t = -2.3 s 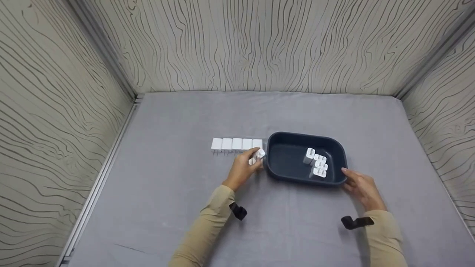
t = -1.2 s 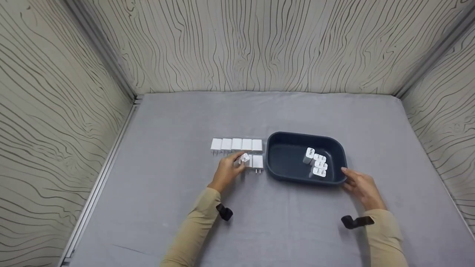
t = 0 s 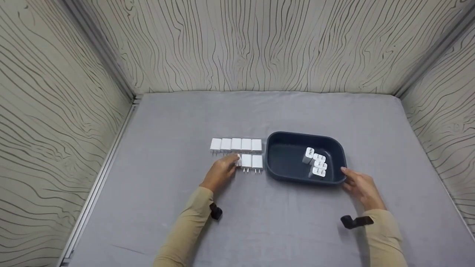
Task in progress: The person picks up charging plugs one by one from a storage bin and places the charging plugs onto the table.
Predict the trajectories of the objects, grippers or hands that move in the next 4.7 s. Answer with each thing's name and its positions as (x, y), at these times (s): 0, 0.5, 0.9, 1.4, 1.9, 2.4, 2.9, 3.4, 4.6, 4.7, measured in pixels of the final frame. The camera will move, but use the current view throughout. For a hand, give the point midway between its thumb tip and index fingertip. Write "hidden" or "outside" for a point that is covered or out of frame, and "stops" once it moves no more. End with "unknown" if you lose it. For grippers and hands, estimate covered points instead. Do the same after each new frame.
left hand: (243, 168) (242, 170) (242, 171) (245, 171) (255, 173) (268, 175) (276, 177) (294, 182) (317, 175) (318, 175)

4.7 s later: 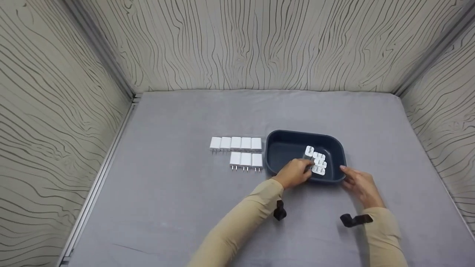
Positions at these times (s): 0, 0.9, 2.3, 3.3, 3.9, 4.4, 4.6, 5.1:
white charging plug: (318, 171) (318, 172) (307, 169) (306, 168) (300, 165) (297, 163) (296, 163) (291, 164)
left hand: (317, 174) (323, 178) (311, 178) (311, 175) (307, 170) (303, 169) (302, 169) (298, 169)

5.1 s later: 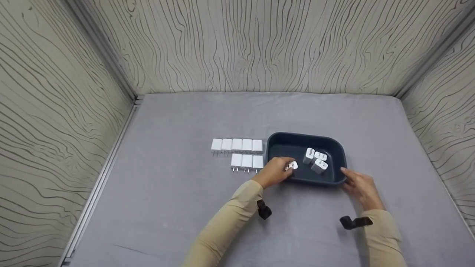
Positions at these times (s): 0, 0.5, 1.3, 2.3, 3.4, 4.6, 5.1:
white charging plug: (292, 166) (287, 166) (277, 164) (272, 163) (262, 160) (239, 162) (229, 161)
left hand: (299, 171) (295, 171) (284, 168) (277, 170) (265, 167) (244, 169) (234, 169)

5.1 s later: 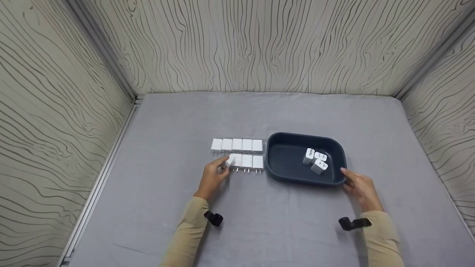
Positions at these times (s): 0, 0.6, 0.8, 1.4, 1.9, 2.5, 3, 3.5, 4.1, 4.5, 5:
left hand: (234, 169) (230, 168) (231, 168) (234, 167) (234, 170) (237, 171) (243, 174) (250, 176) (259, 177) (267, 176) (277, 179)

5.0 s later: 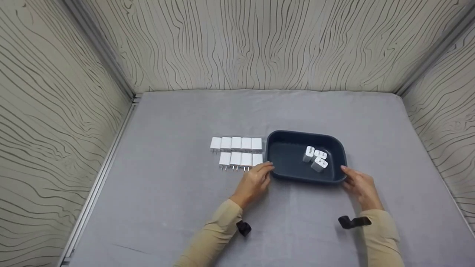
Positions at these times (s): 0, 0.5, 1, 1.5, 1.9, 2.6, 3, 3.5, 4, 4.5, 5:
left hand: (277, 177) (290, 180) (299, 180) (303, 175) (306, 174) (311, 166) (312, 163) (315, 158) (317, 159) (314, 162) (314, 161)

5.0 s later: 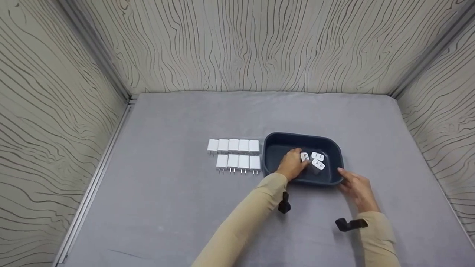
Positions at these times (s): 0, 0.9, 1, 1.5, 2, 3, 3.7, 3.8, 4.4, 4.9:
white charging plug: (304, 157) (306, 159) (306, 159) (305, 161) (305, 162) (303, 163) (297, 164) (296, 165) (285, 169) (280, 170)
left hand: (311, 163) (312, 170) (312, 171) (310, 173) (310, 173) (309, 167) (304, 168) (303, 168) (293, 173) (287, 174)

